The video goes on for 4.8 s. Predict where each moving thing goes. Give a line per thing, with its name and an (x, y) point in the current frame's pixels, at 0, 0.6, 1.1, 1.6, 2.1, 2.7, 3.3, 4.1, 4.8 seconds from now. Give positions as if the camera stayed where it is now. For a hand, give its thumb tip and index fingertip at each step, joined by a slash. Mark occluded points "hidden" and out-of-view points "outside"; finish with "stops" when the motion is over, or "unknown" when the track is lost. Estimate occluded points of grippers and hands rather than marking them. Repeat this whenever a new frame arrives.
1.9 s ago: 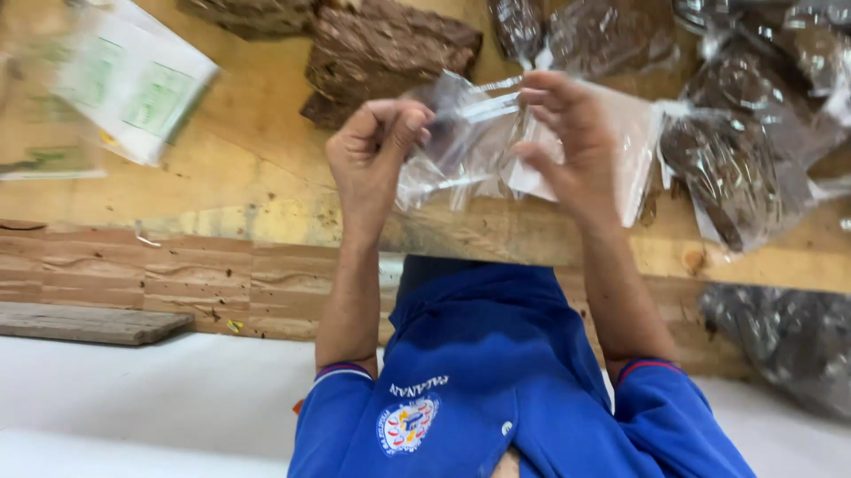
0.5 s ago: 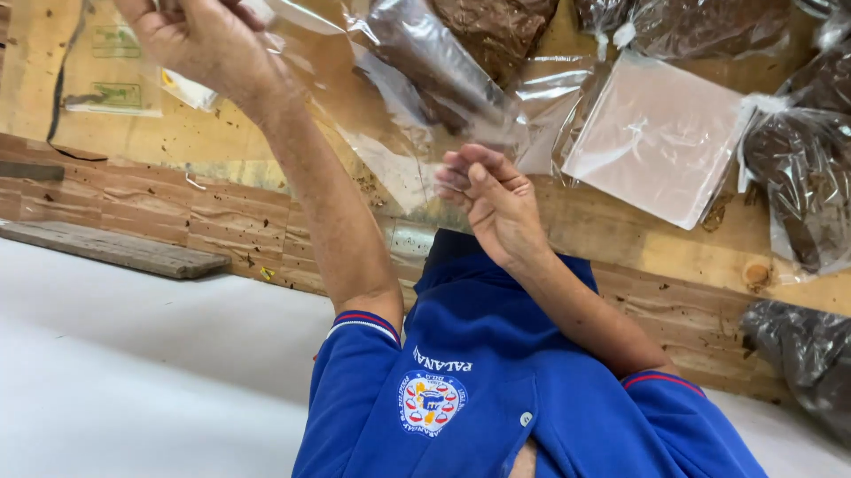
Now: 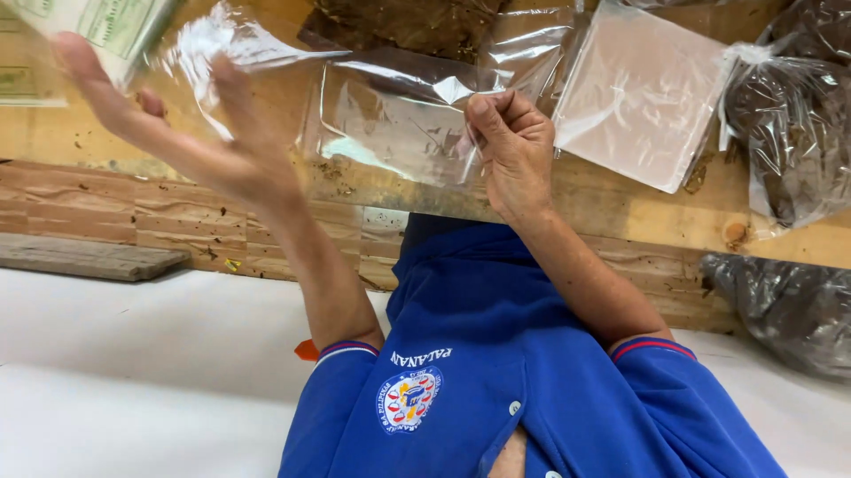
clear plastic bag: (396, 122) (399, 126) (408, 152) (427, 157) (429, 162) (412, 162) stops
left hand: (223, 49)/(96, 64) (513, 102)/(513, 74) (528, 73)/(511, 92) (505, 55)/(503, 47) (507, 67)/(503, 80) (527, 112)/(518, 110) (533, 111)/(523, 116) (545, 123)/(534, 129) (513, 166)/(509, 146)
right hand: (478, 104)/(482, 113) (479, 139)/(507, 123) (513, 105)/(519, 116) (540, 117)/(538, 118) (542, 117)/(535, 149) (514, 140)/(534, 142) (520, 142)/(534, 140) (509, 162)/(541, 156) (507, 152)/(524, 148)

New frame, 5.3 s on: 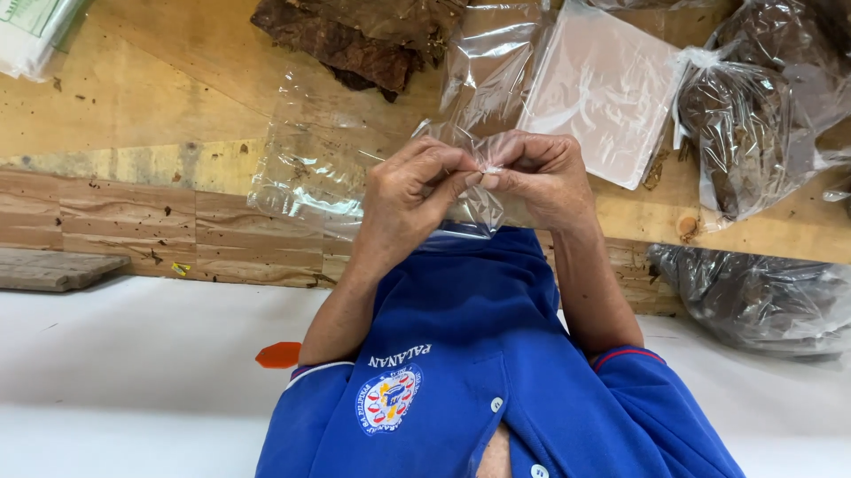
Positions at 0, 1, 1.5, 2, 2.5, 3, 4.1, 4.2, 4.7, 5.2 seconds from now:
clear plastic bag: (372, 166) (380, 159) (406, 172) (390, 173) (442, 180) (496, 193) (798, 66) (780, 30) (637, 41) outside
folded bundle of brown tobacco leaves: (370, 16) (370, 16) (370, 16) (370, 16) (370, 16) (370, 16) outside outside (530, 76) (555, 126)
left hand: (480, 171)/(477, 166) (500, 134)/(480, 130) (484, 119)/(470, 130) (494, 175)/(472, 151) (430, 168)/(423, 167) (474, 197)/(472, 175) outside outside (506, 86)/(503, 29) (535, 118)/(556, 64)
right hand: (468, 182)/(487, 171) (505, 166)/(503, 156) (507, 144)/(495, 153) (463, 190)/(490, 173) (538, 165)/(531, 173) (524, 151)/(540, 153) (822, 86)/outside (771, 32)/(826, 50) (626, 7)/outside (627, 29)/(612, 7)

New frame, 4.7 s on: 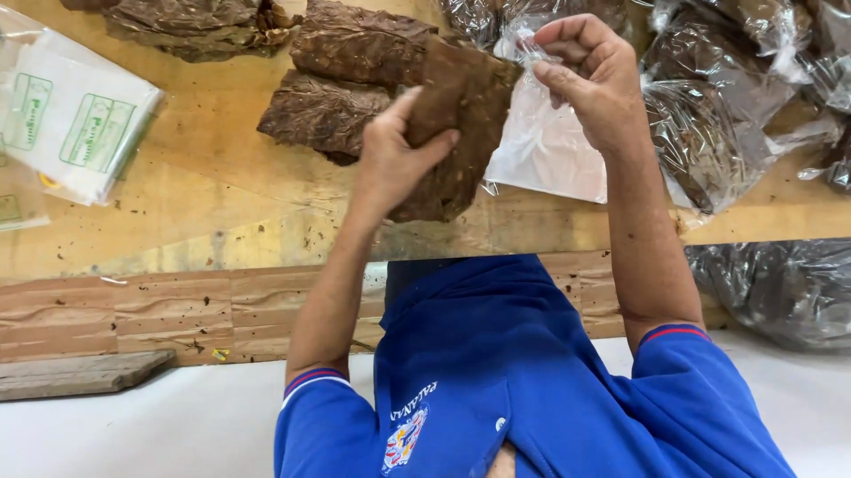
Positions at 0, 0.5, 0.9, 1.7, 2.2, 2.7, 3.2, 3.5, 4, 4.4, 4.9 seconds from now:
clear plastic bag: (548, 86) (539, 39) (518, 21) (503, 35) (523, 43) (487, 46) (494, 74) (533, 101) (545, 143) (555, 145) (544, 122)
folded bundle of brown tobacco leaves: (452, 130) (494, 162) (476, 159) (470, 155) (477, 159) (474, 156) (476, 173) (494, 183) (508, 215) (530, 178) (533, 145)
left hand: (455, 140)/(443, 98) (493, 159)/(499, 114) (484, 159)/(487, 112) (472, 144)/(466, 83) (496, 155)/(485, 86) (483, 154)/(480, 132) (485, 163)/(470, 130) (502, 172)/(473, 139) (480, 171)/(475, 160) (493, 223)/(498, 215) (468, 228)/(457, 190)
right hand: (531, 65)/(539, 41) (538, 79)/(518, 67) (544, 107)/(514, 75) (564, 90)/(539, 88) (504, 112)/(516, 72) (471, 154)/(463, 144) (521, 147)/(530, 140) (538, 209)/(536, 213) (534, 228)/(560, 239) (553, 208)/(588, 221) (536, 190)/(567, 218)

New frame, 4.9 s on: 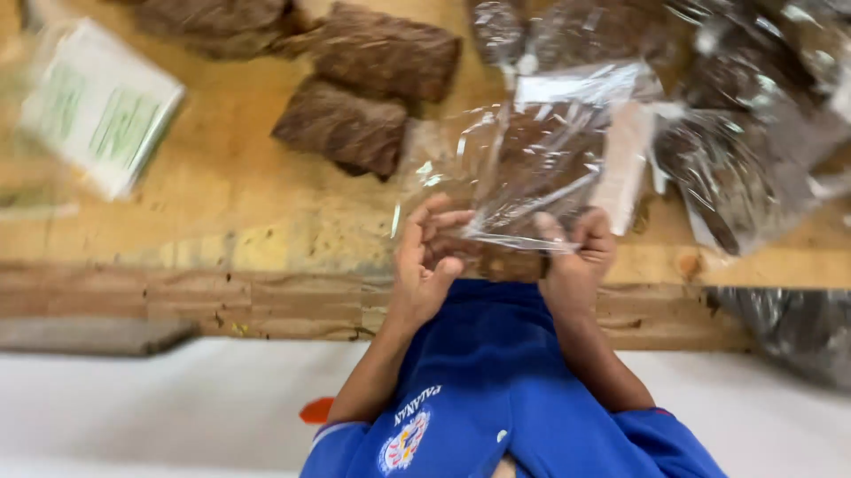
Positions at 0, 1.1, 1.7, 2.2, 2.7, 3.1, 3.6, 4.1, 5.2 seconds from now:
clear plastic bag: (552, 159) (510, 201) (510, 245) (602, 361) (520, 221) (484, 227) (508, 268) (533, 317) (577, 324)
folded bundle of brown tobacco leaves: (532, 193) (510, 195) (504, 234) (563, 364) (526, 229) (496, 231) (521, 275) (502, 331) hidden
left hand: (467, 263)/(460, 223) (488, 215)/(466, 181) (475, 243)/(471, 223) (557, 461)/(575, 306) (508, 196)/(493, 206) (403, 191)/(407, 194) (469, 244)/(469, 228) (502, 313)/(489, 258) (566, 321)/(586, 311)
right hand: (542, 224)/(572, 255) (480, 341)/(488, 333) (566, 329)/(580, 315) (766, 364)/(762, 339) (489, 281)/(545, 171) (444, 271)/(455, 183) (445, 288)/(485, 193) (552, 292)/(554, 254) (593, 302)/(574, 228)

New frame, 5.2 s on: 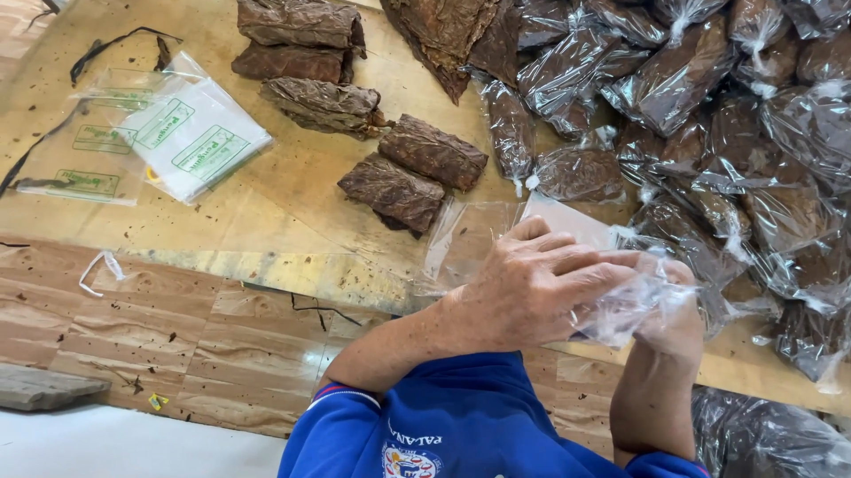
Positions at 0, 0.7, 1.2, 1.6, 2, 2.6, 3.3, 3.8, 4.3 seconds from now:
clear plastic bag: (612, 312) (548, 308) (556, 281) (530, 308) (531, 318) (573, 326) (557, 316) (556, 304) (561, 326)
folded bundle of brown tobacco leaves: hidden (532, 322) (540, 285) (519, 310) (519, 320) (557, 328) (559, 323) (561, 319) (566, 338)
left hand: (618, 287)/(636, 275) (626, 261)/(633, 248) (552, 297)/(554, 255) (531, 323)/(540, 291) (531, 328)/(536, 301) (519, 366)/(531, 309) (549, 321)/(564, 269) (514, 229)/(524, 218) (514, 250)/(517, 252)
right hand: (616, 310)/(601, 259) (551, 298)/(549, 286) (623, 241)/(622, 233) (623, 293)/(580, 242) (655, 260)/(630, 275) (708, 284)/(680, 301) (525, 306)/(538, 310) (539, 277)/(522, 278) (531, 295)/(539, 301)

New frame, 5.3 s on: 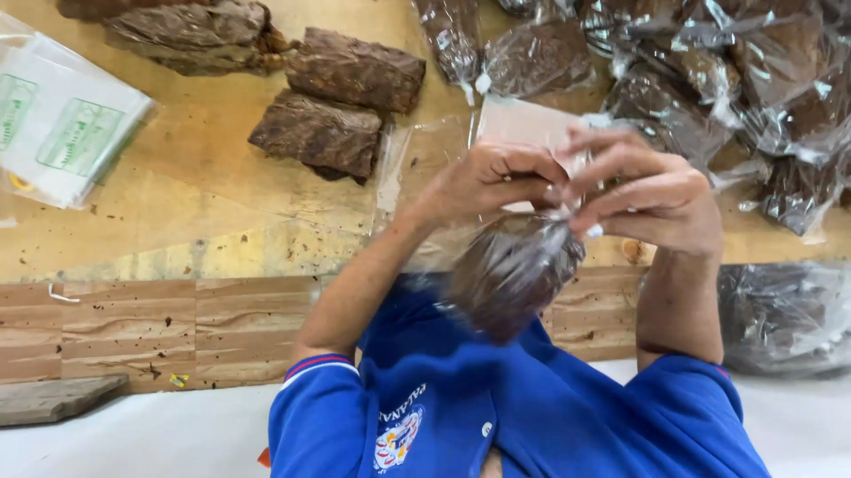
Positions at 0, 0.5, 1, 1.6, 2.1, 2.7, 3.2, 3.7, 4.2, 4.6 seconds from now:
clear plastic bag: (516, 268) (514, 262) (510, 163) (485, 143) (513, 120) (512, 101) (493, 115) (479, 136) (460, 154) (509, 168)
folded bundle of brown tobacco leaves: (513, 274) (511, 267) (506, 162) (485, 140) (513, 120) (510, 101) (490, 117) (479, 136) (459, 156) (508, 170)
left hand: (554, 199)/(567, 189) (559, 184)/(567, 176) (558, 202)/(567, 182) (501, 169)/(505, 160) (496, 160)/(501, 153) (503, 171)/(506, 162) (447, 173)/(446, 168) (373, 180)/(381, 178) (339, 198)/(348, 193) (328, 203)/(330, 185)
right hand: (592, 233)/(568, 223) (562, 186)/(563, 178) (574, 185)/(575, 177) (519, 171)/(525, 167) (504, 166)/(513, 161) (521, 169)/(516, 164) (457, 173)/(448, 168) (417, 179)/(440, 126) (515, 142)/(518, 86) (545, 149)/(539, 132)

